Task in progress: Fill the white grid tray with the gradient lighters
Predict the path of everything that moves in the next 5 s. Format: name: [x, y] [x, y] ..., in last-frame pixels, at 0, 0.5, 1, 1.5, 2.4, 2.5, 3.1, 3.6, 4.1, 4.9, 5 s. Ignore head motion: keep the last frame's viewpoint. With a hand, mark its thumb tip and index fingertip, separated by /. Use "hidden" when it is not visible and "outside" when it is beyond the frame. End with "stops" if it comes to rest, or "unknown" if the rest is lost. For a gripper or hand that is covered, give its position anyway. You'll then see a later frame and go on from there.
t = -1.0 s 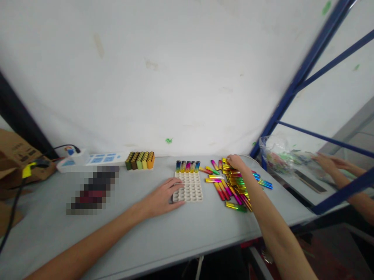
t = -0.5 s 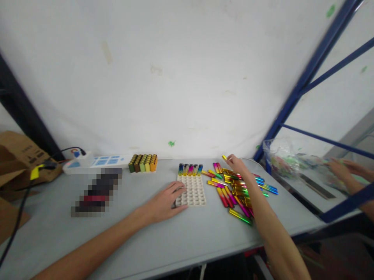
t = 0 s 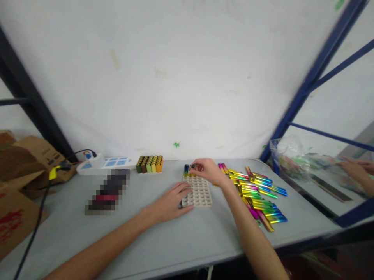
brown-gold gradient lighter: [193, 167] [188, 172] stops
green-gold gradient lighter: hidden hidden hidden hidden [219, 172] [220, 170] [193, 168] [192, 171] stops
right hand: [189, 172]/[193, 171] [185, 175]/[187, 173] [185, 174]/[189, 174] [214, 166]/[214, 167] [220, 173]/[220, 171] [220, 172]/[220, 170] [195, 171]/[193, 163] [190, 171]/[194, 167] [189, 172]/[191, 166] [207, 166]/[206, 164] [215, 167]/[213, 166]

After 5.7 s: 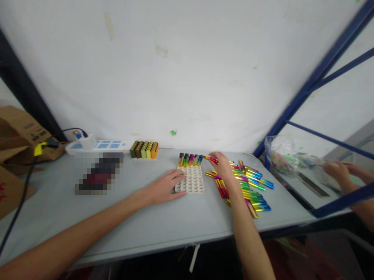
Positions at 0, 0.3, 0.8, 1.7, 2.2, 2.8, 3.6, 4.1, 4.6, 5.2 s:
red-gold gradient lighter: [210, 159] [202, 160] [194, 161] [192, 161] stops
magenta-gold gradient lighter: hidden hidden hidden hidden hidden hidden [210, 175] [210, 175] [209, 174] [210, 154]
magenta-gold gradient lighter: hidden hidden [216, 159] [216, 159] [216, 159] [216, 159] [215, 159] [207, 161] stops
right hand: [210, 160]/[209, 156] [200, 163]/[198, 154] [194, 164]/[192, 158] [190, 159]/[194, 157] [192, 161]/[188, 154] [191, 161]/[185, 156] [213, 163]/[213, 158] [209, 163]/[210, 161] [208, 175]/[207, 172] [210, 152]/[206, 154]

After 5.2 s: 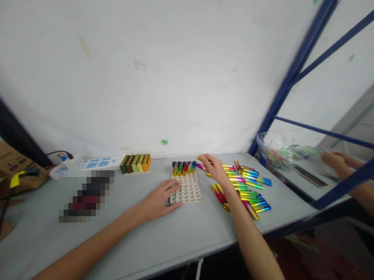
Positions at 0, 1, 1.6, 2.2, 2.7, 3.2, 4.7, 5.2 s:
magenta-gold gradient lighter: [203, 159] [191, 169] stops
right hand: [202, 157]/[199, 159] [189, 174]/[192, 173] [192, 170]/[192, 167] [192, 169]/[192, 168] [191, 169]/[192, 167] [191, 169]/[194, 174] [238, 183]/[238, 185] [237, 172]/[237, 177]

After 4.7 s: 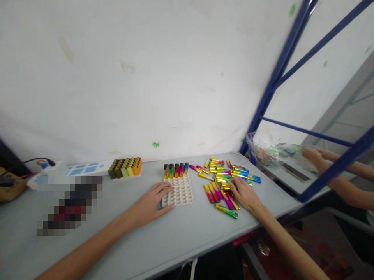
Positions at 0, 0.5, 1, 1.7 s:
blue-green-gold gradient lighter: hidden [226, 174] [201, 169] [196, 163]
right hand: [229, 182]/[230, 184] [228, 172]/[229, 177] [201, 167]/[204, 171] [190, 163]/[196, 165]

